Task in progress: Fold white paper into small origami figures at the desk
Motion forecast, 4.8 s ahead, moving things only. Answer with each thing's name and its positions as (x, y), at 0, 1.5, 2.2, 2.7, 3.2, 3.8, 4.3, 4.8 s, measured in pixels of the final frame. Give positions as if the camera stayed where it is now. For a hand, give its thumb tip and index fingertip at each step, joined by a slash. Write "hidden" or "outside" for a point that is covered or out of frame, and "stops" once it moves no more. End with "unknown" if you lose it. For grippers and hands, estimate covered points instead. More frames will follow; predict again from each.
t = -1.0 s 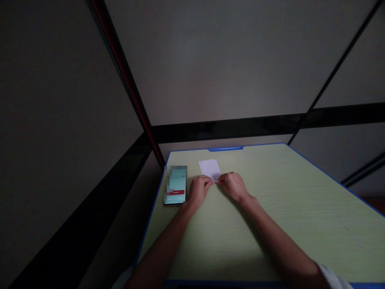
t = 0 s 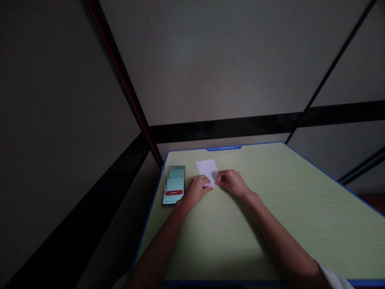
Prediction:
white paper sheet (origami piece): (208, 172) (212, 169) (210, 176) (225, 183) (242, 193) (242, 203) (246, 201) (247, 200)
flat white paper sheet: hidden (211, 169) (208, 171) (201, 174) stops
left hand: (211, 188)/(213, 186) (210, 179)/(210, 178) (210, 175)/(208, 180) (194, 179)/(195, 172) (235, 183)/(234, 181) (238, 196)/(236, 193) (247, 206)/(247, 200) (246, 200)/(246, 205)

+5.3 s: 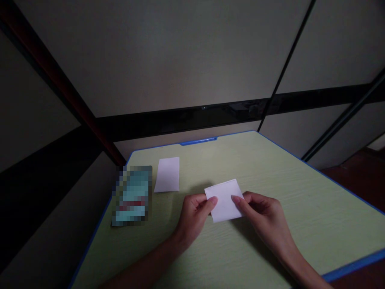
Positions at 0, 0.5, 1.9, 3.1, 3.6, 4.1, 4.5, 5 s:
white paper sheet (origami piece): (224, 201) (224, 201) (222, 200) (224, 197) (225, 195) (210, 188) (218, 193) (225, 198)
left hand: (221, 198)/(221, 210) (220, 199)/(218, 212) (213, 195)/(214, 209) (214, 193)/(219, 207) (216, 194)/(216, 206) (202, 186)/(205, 190) (210, 190)/(215, 193) (205, 193)/(201, 183)
right hand: (234, 198)/(240, 214) (234, 197)/(241, 214) (227, 206)/(243, 200) (222, 206)/(221, 229) (215, 214)/(216, 232) (230, 215)/(230, 217) (236, 211)/(227, 208) (241, 210)/(235, 208)

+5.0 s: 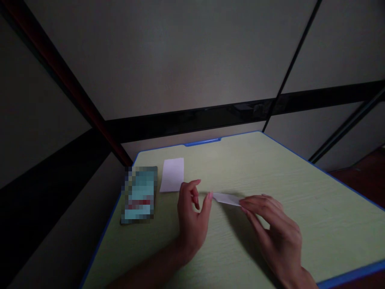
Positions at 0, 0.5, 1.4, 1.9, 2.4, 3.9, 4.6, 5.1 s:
white paper sheet (origami piece): (227, 199) (228, 201) (231, 202) (230, 205) (231, 203) (224, 212) (235, 221) (235, 211)
left hand: (209, 194)/(204, 184) (228, 210)/(232, 211) (215, 203)/(219, 196) (225, 204)/(229, 210) (215, 199)/(221, 206) (220, 197)/(220, 204) (233, 208)/(234, 227) (242, 219)/(243, 220)
right hand: (244, 211)/(237, 208) (242, 215)/(232, 213) (248, 212)/(244, 211) (241, 214)/(234, 212) (253, 210)/(243, 209) (235, 223)/(230, 224) (235, 213)/(238, 220) (240, 204)/(244, 213)

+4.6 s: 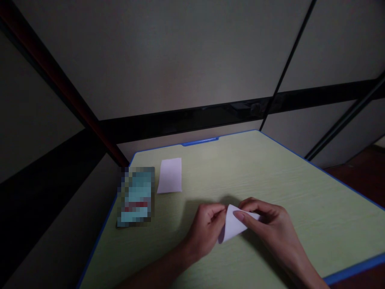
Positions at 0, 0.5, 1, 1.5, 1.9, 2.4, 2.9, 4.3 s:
white paper sheet (origami piece): (235, 222) (235, 211) (233, 209) (228, 203) (229, 203) (229, 203) (229, 203) (237, 203)
left hand: (233, 208)/(234, 227) (242, 219)/(243, 220) (238, 215)/(242, 215) (229, 205)/(234, 209) (229, 204)/(233, 208) (229, 204)/(233, 210) (230, 206)/(233, 210) (219, 205)/(219, 207)
right hand: (234, 213)/(238, 220) (239, 204)/(244, 213) (239, 206)/(241, 214) (244, 204)/(248, 207) (245, 203)/(252, 204) (247, 202)/(261, 197) (245, 204)/(255, 200) (242, 202)/(243, 217)

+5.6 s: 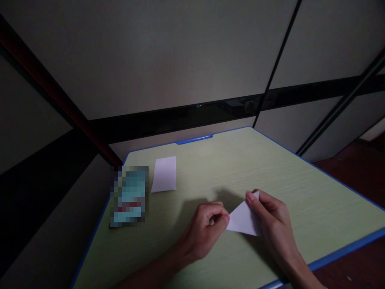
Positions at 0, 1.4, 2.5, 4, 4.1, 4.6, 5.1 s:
white paper sheet (origami piece): (244, 218) (217, 219) (218, 225) (228, 223) (228, 223) (227, 224) (220, 210)
left hand: (228, 215)/(225, 231) (209, 192)/(203, 211) (212, 192)/(205, 209) (228, 210)/(229, 221) (230, 210)/(229, 220) (227, 206)/(222, 224) (218, 199)/(222, 213)
right hand: (243, 194)/(250, 212) (225, 211)/(234, 230) (234, 222)/(223, 223) (229, 209)/(239, 225) (229, 209)/(240, 225) (227, 209)/(236, 226) (223, 207)/(224, 215)

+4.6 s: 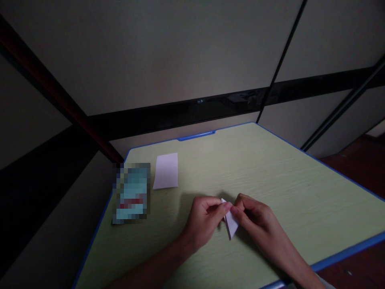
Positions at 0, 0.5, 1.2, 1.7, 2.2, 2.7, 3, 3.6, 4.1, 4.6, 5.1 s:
white paper sheet (origami piece): (231, 222) (223, 207) (227, 208) (230, 209) (228, 208) (226, 204) (225, 217) (227, 234) (230, 232) (222, 232) (216, 230)
left hand: (231, 203)/(226, 222) (222, 196)/(225, 211) (222, 199)/(231, 205) (227, 204)/(226, 214) (223, 204)/(220, 221) (220, 201)/(216, 220) (228, 208)/(218, 220) (236, 213)/(217, 228) (233, 209)/(219, 224) (232, 208)/(225, 229) (228, 205)/(218, 220)
right hand: (230, 206)/(241, 223) (227, 205)/(228, 212) (227, 206)/(230, 214) (235, 204)/(231, 216) (232, 203)/(226, 212) (231, 205)/(222, 206) (233, 210)/(230, 203) (233, 211)/(238, 214) (236, 215)/(246, 213) (222, 213)/(234, 231) (223, 216)/(249, 237)

